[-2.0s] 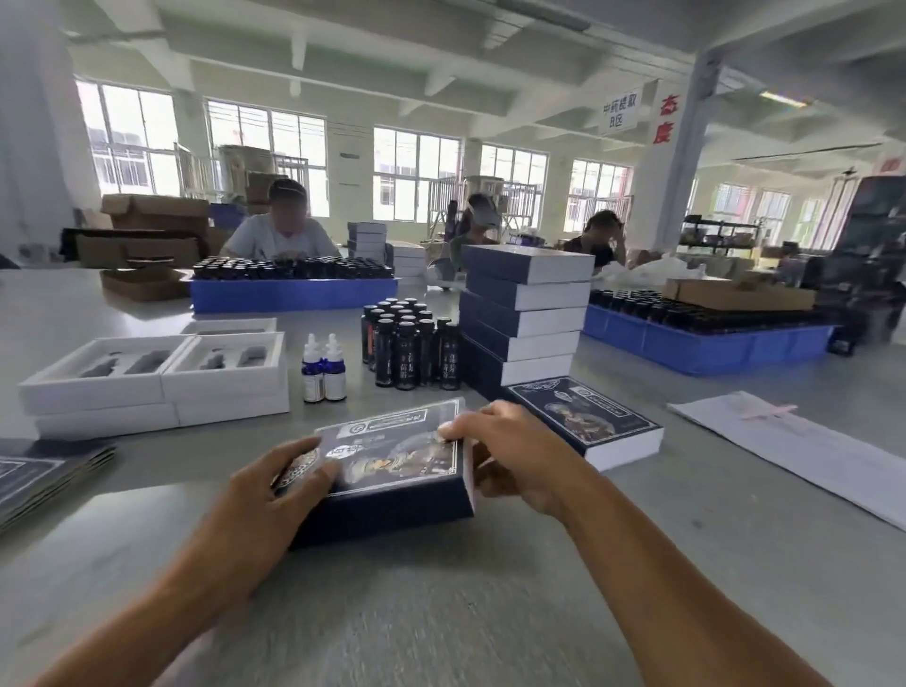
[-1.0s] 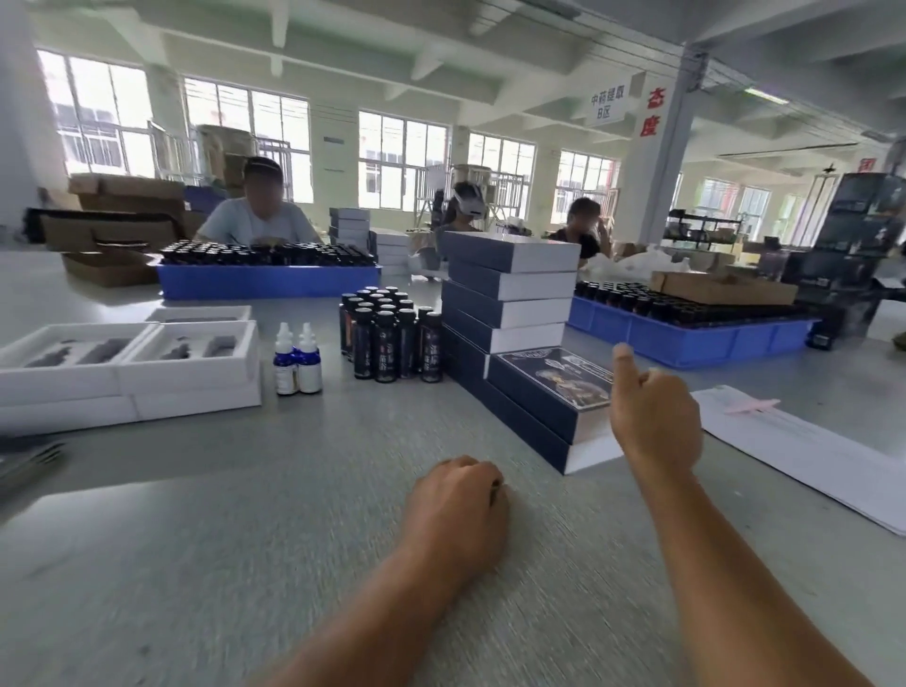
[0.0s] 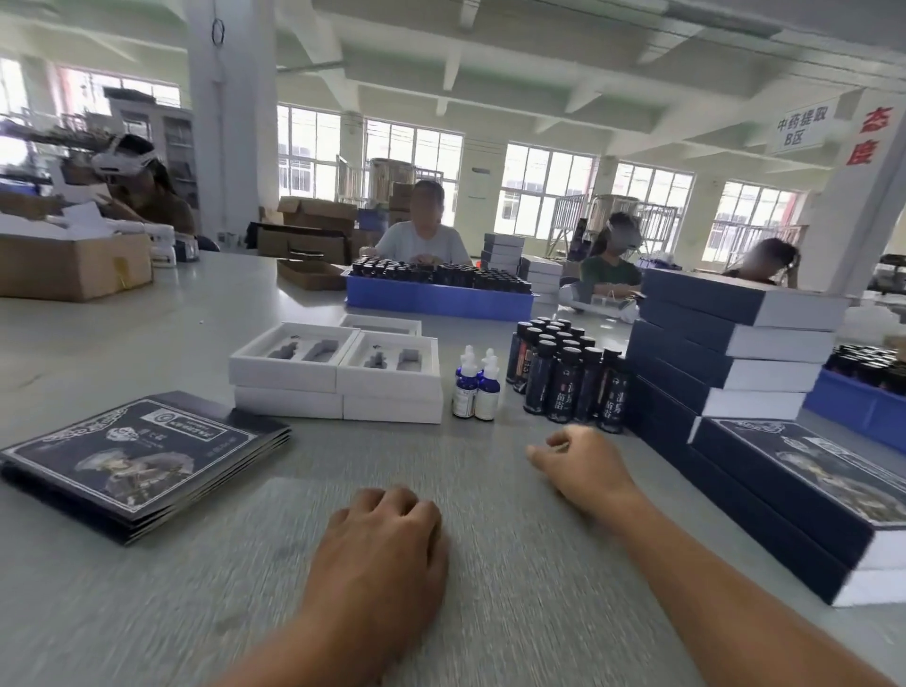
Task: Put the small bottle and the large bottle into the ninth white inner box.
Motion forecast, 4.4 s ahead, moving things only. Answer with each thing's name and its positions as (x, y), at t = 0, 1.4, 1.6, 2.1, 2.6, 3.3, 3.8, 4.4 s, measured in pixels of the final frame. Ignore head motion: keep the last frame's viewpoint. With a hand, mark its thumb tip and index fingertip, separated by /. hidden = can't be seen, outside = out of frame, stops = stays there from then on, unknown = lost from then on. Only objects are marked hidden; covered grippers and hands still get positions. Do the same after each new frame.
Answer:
white inner box tray: (293, 357) (293, 357) (293, 357) (289, 357) (395, 511) (448, 545) (450, 548) (429, 550)
small blue dropper bottle: (487, 391) (493, 440) (493, 437) (495, 437) (529, 435) (441, 539) (448, 560) (441, 577)
left hand: (454, 523)/(441, 512) (346, 403)/(345, 362) (293, 389)/(278, 334) (282, 369)/(299, 347) (466, 575)/(483, 518) (405, 531)/(401, 474) (404, 530)/(413, 482) (504, 680)/(454, 513)
right hand: (525, 449)/(545, 442) (477, 464)/(487, 463) (481, 459)/(488, 458) (476, 459)/(486, 452) (506, 452)/(509, 453) (425, 564)/(435, 490) (434, 547)/(425, 533) (439, 576)/(440, 588)

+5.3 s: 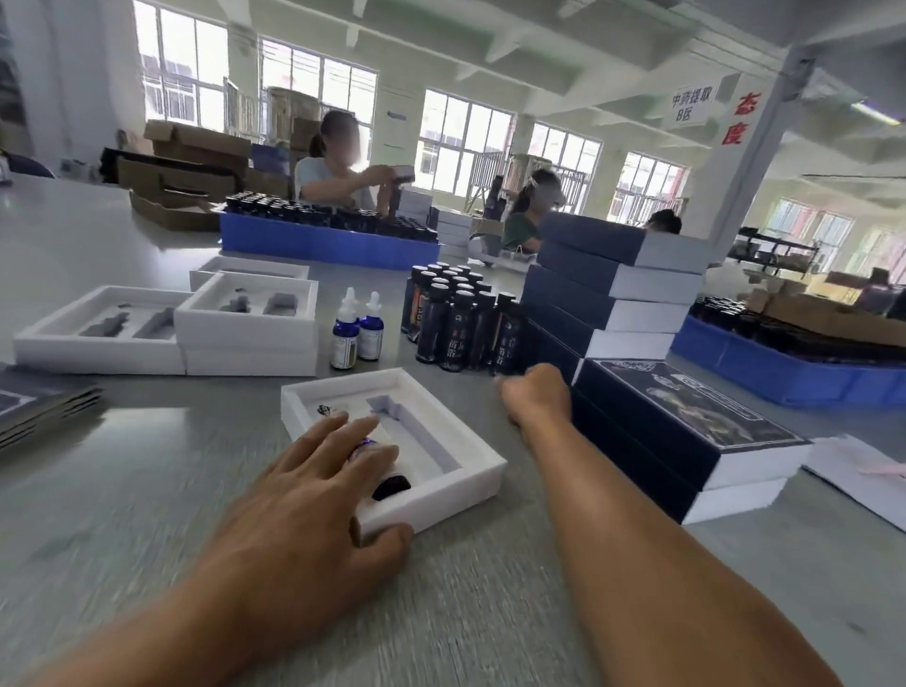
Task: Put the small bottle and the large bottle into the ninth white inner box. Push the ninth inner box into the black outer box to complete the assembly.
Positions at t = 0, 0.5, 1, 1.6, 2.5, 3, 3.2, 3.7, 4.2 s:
white inner box tray: (392, 446) (417, 457) (399, 456) (375, 465) (318, 479) (247, 507) (135, 524) (90, 539) (442, 536)
small blue dropper bottle: (377, 470) (392, 478) (395, 481) (395, 491) (265, 510) (175, 523) (175, 523) (175, 523) (476, 540)
large black bottle: (507, 337) (508, 337) (495, 338) (409, 439) (369, 445) (281, 458) (176, 466) (143, 473) (451, 496)
dark printed outer box sleeve: (35, 397) (35, 397) (35, 397) (35, 397) (35, 397) outside outside outside (106, 588)
left hand: (410, 524)/(402, 418) (421, 540)/(417, 440) (430, 534)/(412, 431) (430, 541)/(410, 444) (428, 523)/(390, 457) outside outside outside (112, 502)/(95, 417)
right hand: (501, 380)/(512, 386) (492, 354)/(513, 359) (473, 356)/(488, 364) (398, 435)/(413, 425) (391, 459)/(375, 423) (306, 478)/(290, 428) (211, 484)/(189, 435) (185, 498)/(163, 440) (469, 518)/(555, 536)

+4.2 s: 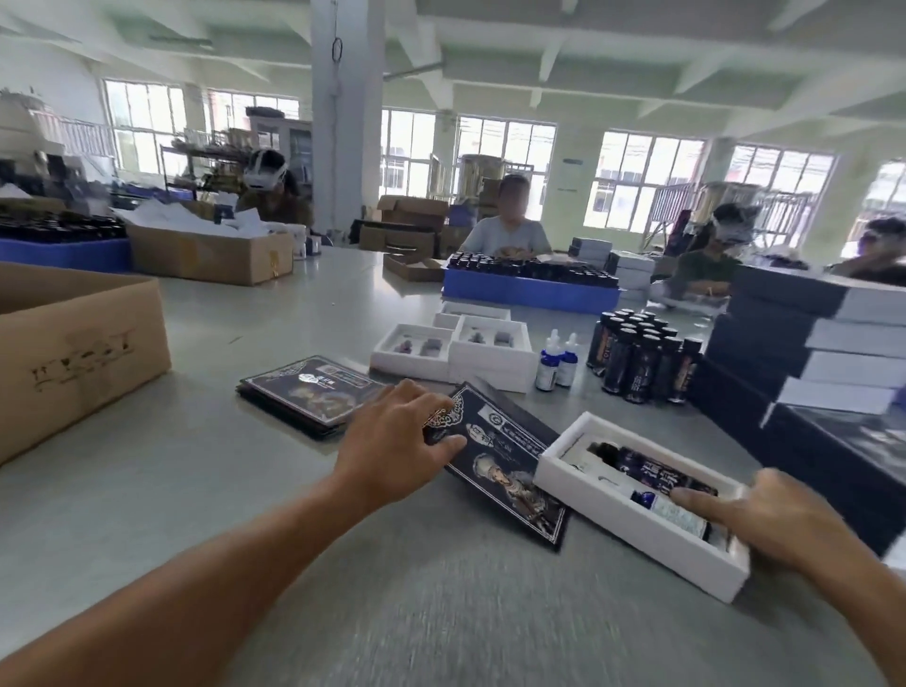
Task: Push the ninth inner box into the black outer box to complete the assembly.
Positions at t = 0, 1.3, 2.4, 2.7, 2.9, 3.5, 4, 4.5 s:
white inner box tray: (644, 499) (697, 496) (663, 510) (662, 515) (668, 521) (661, 539) (852, 525) outside
small blue dropper bottle: (668, 511) (721, 500) (678, 518) (678, 525) (686, 531) hidden hidden hidden
large black bottle: (651, 473) (697, 472) (655, 482) (654, 487) (658, 491) hidden hidden hidden
dark printed outer box sleeve: (498, 456) (492, 450) (474, 457) (474, 459) (478, 462) (559, 500) (574, 480) outside
left hand: (465, 434)/(450, 392) (448, 420)/(455, 408) (423, 418)/(428, 403) (419, 420)/(430, 406) (419, 422)/(433, 406) (513, 449)/(510, 418) (541, 458)/(539, 430) (681, 510)/(677, 468)
right hand: (664, 493)/(738, 532) (781, 493)/(777, 515) (734, 495)/(731, 497) (735, 508)/(728, 505) (744, 514)/(733, 509) (656, 485)/(640, 518) (669, 481)/(675, 447) outside

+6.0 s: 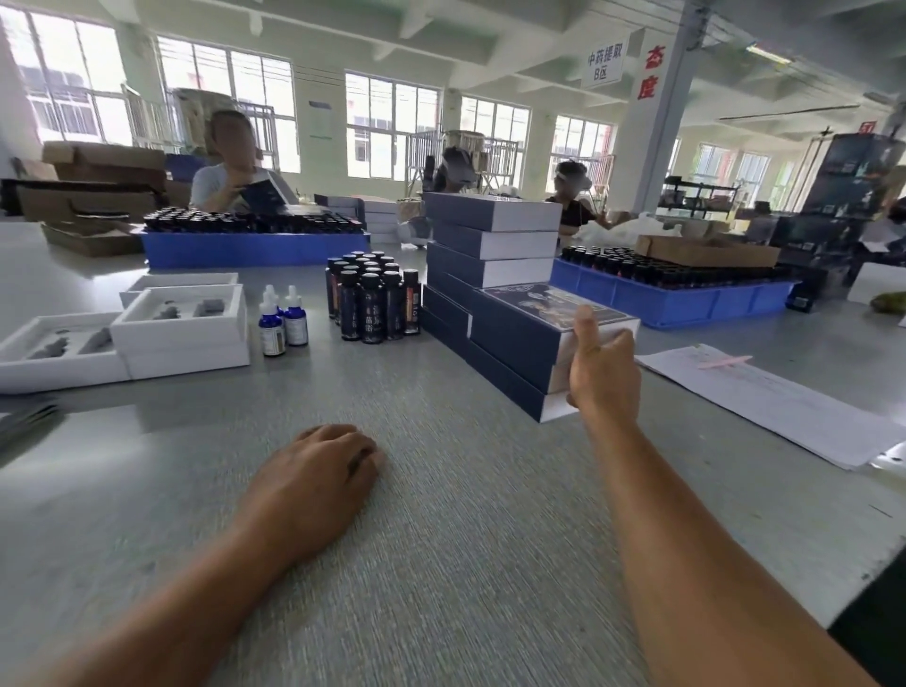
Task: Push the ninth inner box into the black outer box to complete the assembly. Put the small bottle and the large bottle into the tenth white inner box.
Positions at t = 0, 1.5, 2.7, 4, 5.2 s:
white inner box tray: (602, 340) hidden (566, 337) (566, 337) hidden
dark printed outer box sleeve: (549, 317) (463, 308) stops
white inner box tray: (181, 314) (184, 314) (280, 444) (273, 453) hidden
small blue dropper bottle: (272, 329) (272, 329) (287, 383) (252, 472) hidden
left hand: (379, 450)/(379, 444) (170, 345)/(160, 293) (275, 529)/(266, 430) (273, 527)/(262, 418) unknown
right hand: (584, 304)/(611, 331) (294, 345)/(317, 306) (276, 404)/(301, 374) (242, 491)/(272, 479) (407, 331)/(404, 330)

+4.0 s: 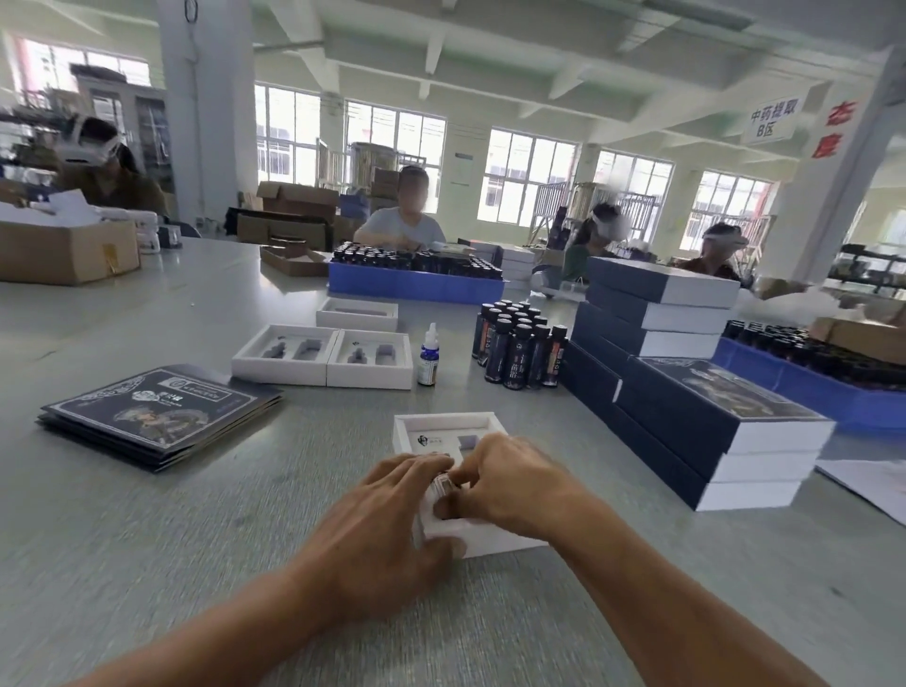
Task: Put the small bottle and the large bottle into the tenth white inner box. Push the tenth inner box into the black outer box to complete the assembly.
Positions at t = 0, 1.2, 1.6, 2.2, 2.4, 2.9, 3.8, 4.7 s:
white inner box tray: (464, 479) hidden hidden (481, 413) (480, 411) (466, 425) (419, 442) (419, 471)
small blue dropper bottle: (444, 492) hidden hidden (466, 421) (464, 420) (449, 429) (407, 453) hidden
large black bottle: (553, 356) (555, 353) (553, 351) (556, 365) (551, 367) (544, 359) (465, 441) (456, 454)
right hand: (430, 505)/(447, 500) (552, 382)/(550, 381) (553, 371)/(554, 366) (544, 376)/(541, 373) (534, 377)/(534, 373) (525, 382)/(540, 381) (453, 446)/(465, 430) (477, 462)/(459, 443)

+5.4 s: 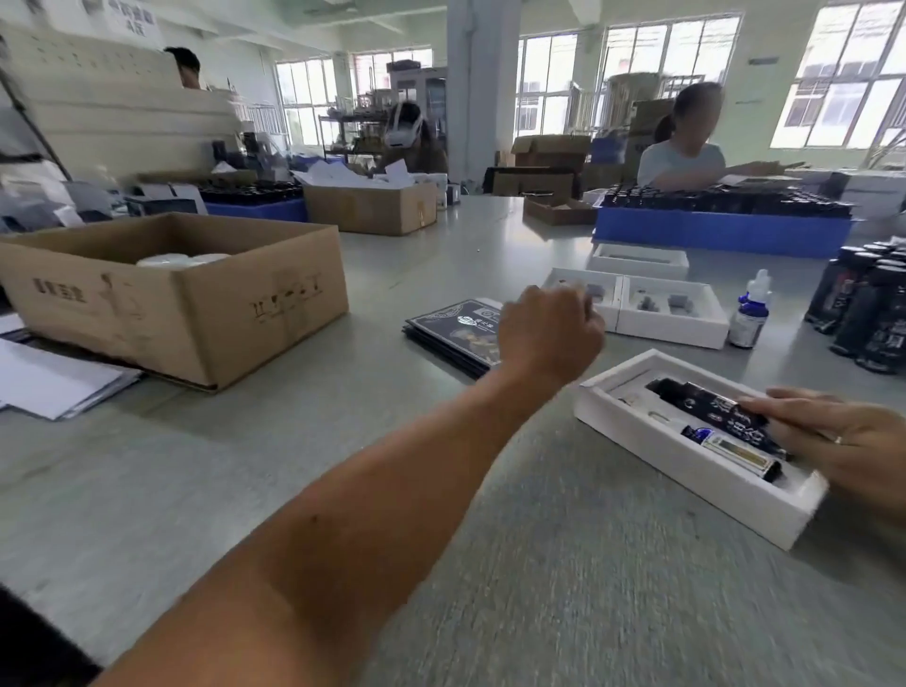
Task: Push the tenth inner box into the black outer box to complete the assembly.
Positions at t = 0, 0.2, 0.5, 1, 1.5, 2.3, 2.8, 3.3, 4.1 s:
white inner box tray: (701, 439) (651, 426) (628, 413) (690, 439) (888, 521) outside outside (899, 502) outside
small blue dropper bottle: (729, 450) (729, 450) (729, 450) (729, 450) outside outside outside outside outside
large black bottle: (715, 411) (662, 398) (643, 387) (704, 411) (875, 479) outside outside (891, 465) outside
dark printed outer box sleeve: (460, 330) (497, 339) (505, 345) (524, 351) (589, 377) (569, 398) (569, 396) (580, 405) (587, 417)
left hand: (587, 308)/(588, 312) (469, 305)/(451, 306) (478, 319)/(447, 304) (497, 314)/(485, 301) (619, 335)/(613, 290) (570, 364)/(565, 365) (569, 361)/(566, 364) (567, 364)/(561, 353) (558, 368)/(559, 354)
right hand: (754, 430)/(730, 394) (697, 412)/(673, 386) (675, 400)/(652, 368) (744, 420)/(722, 388) outside outside outside outside outside

